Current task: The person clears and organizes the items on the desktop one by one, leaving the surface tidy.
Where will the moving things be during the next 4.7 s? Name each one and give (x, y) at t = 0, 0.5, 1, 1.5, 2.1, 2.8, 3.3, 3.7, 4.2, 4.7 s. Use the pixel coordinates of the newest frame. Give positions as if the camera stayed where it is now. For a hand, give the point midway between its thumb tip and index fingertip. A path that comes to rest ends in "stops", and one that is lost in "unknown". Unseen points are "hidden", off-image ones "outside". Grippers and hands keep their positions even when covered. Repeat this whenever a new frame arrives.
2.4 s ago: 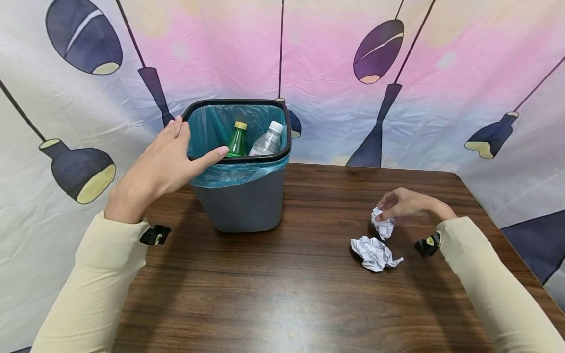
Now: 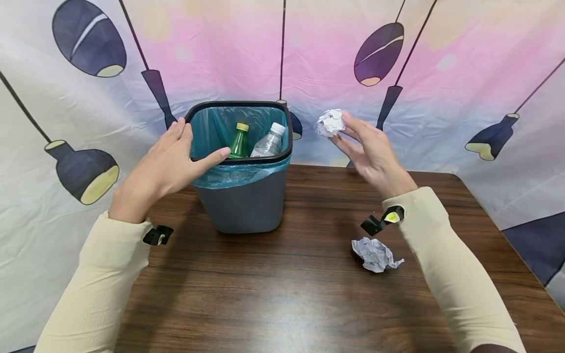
small crumpled white paper ball: (330, 123) (314, 105) (296, 101) (277, 102) hidden hidden hidden hidden hidden hidden
right hand: (334, 114) (321, 94) (303, 89) (283, 89) (275, 96) (301, 92) (339, 111) (354, 157) (355, 222) (360, 246)

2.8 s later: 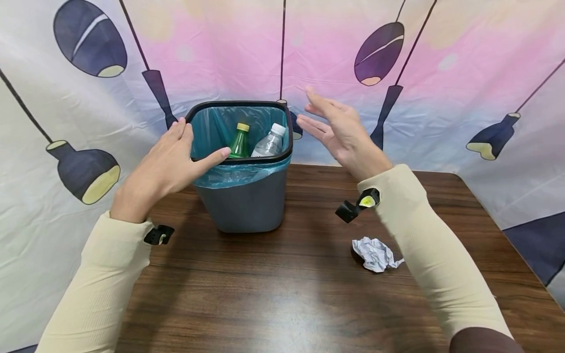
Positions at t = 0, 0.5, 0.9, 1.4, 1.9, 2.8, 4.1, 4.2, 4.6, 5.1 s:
large crumpled white paper ball: (375, 255) (375, 255) (375, 255) (375, 255) (375, 255) (372, 245) (343, 180) (340, 170) (329, 133) (304, 110)
right hand: (301, 92) (339, 111) (354, 156) (355, 222) (361, 246) (364, 246) (338, 177) (335, 168) (326, 131) (299, 107)

